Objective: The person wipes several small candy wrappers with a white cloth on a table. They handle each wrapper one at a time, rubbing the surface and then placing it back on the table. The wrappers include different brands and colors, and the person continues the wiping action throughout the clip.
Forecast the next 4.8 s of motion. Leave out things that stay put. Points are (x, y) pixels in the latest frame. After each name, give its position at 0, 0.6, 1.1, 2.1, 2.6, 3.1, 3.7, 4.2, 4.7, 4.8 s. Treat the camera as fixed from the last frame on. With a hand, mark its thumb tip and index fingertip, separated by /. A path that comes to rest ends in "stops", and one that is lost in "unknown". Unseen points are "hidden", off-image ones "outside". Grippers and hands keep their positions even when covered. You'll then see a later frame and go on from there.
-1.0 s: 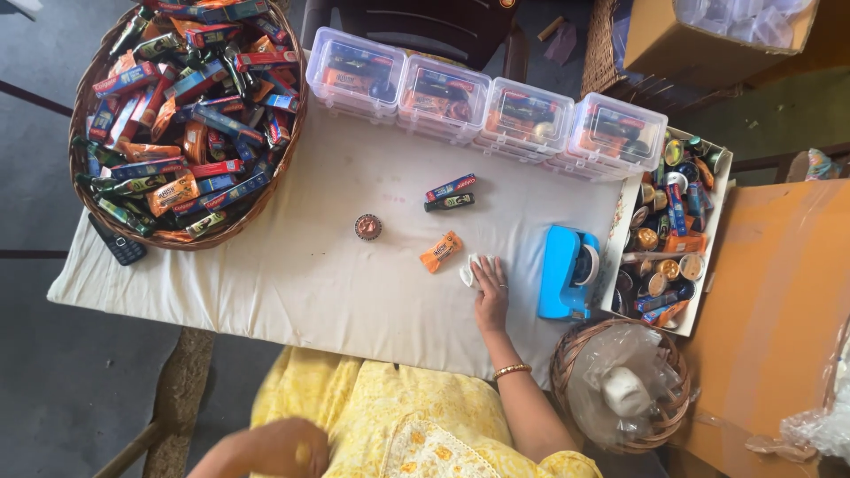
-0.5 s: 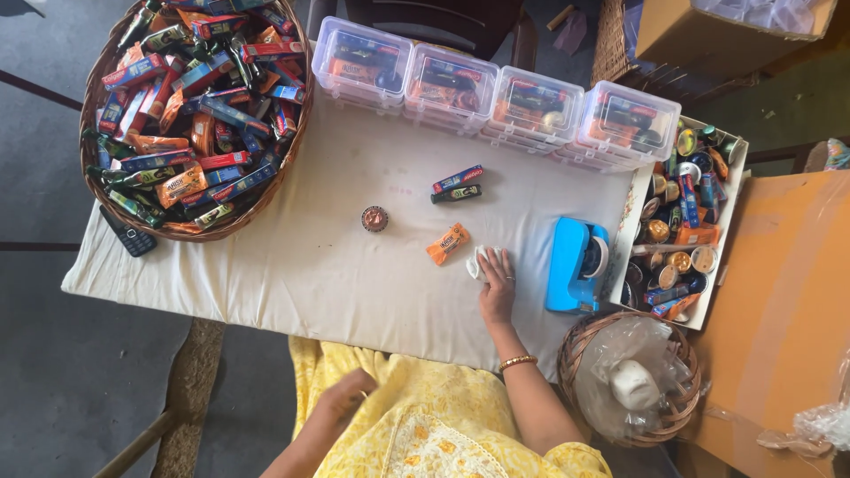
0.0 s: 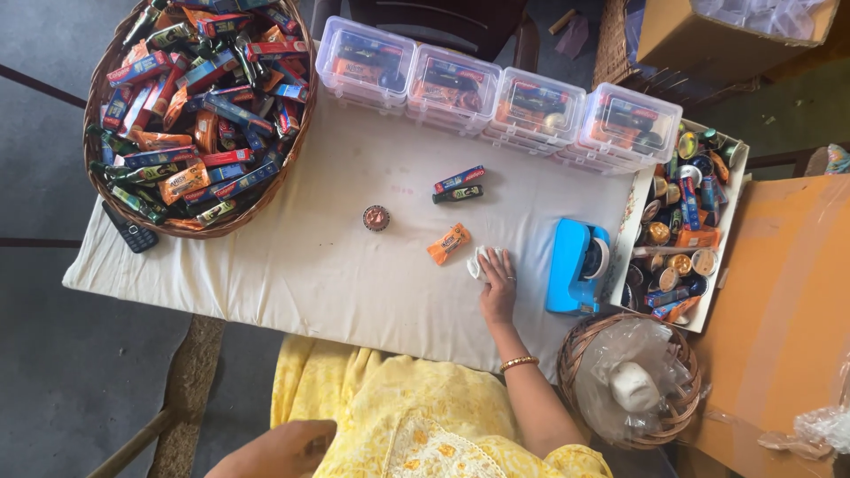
small white cloth: (477, 264) (479, 264) (479, 263) (478, 264) (485, 253) (464, 239) (447, 249) (456, 239) (461, 277) (466, 283)
left hand: (331, 447)/(343, 439) (322, 452)/(326, 444) (334, 443)/(342, 438) (390, 321)/(395, 297) (438, 301)/(443, 257) (429, 304)/(442, 260) (425, 308)/(444, 263) (424, 305)/(444, 265) (427, 298)/(441, 262) (437, 279)/(445, 260)
right hand: (492, 280)/(481, 254) (493, 278)/(482, 255) (495, 278)/(483, 254) (493, 279)/(481, 254) (491, 269)/(486, 242) (475, 247)/(457, 226) (458, 257)/(449, 233) (472, 254)/(459, 224) (479, 291)/(463, 264) (483, 295)/(470, 266)

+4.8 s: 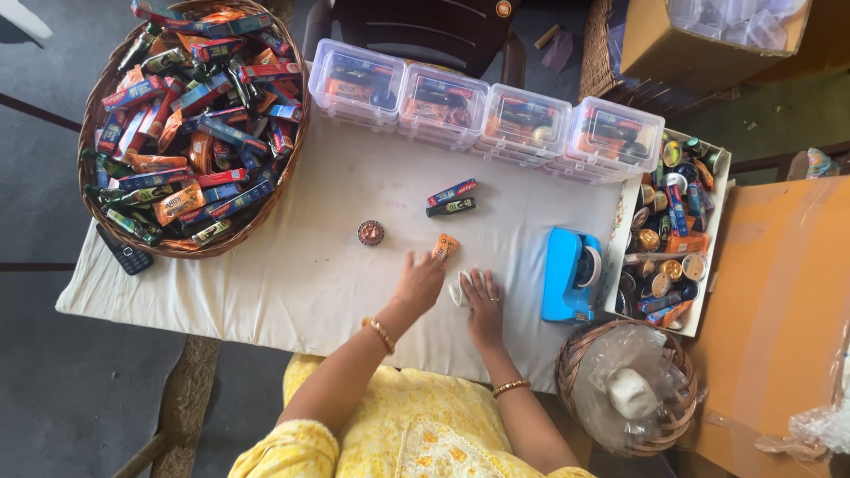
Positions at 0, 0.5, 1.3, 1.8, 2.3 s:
orange candy wrapper: (442, 251) (427, 276) (423, 259) (416, 266) (418, 264)
small white cloth: (458, 291) (458, 289) (468, 268) (422, 262) (428, 260)
left hand: (429, 288)/(437, 269) (411, 280)/(421, 247) (413, 308)/(414, 276) (415, 319)/(417, 274) (405, 316)/(418, 277)
right hand: (475, 302)/(461, 274) (477, 306)/(462, 274) (477, 280)/(471, 260) (438, 266)/(418, 250) (444, 268)/(426, 251)

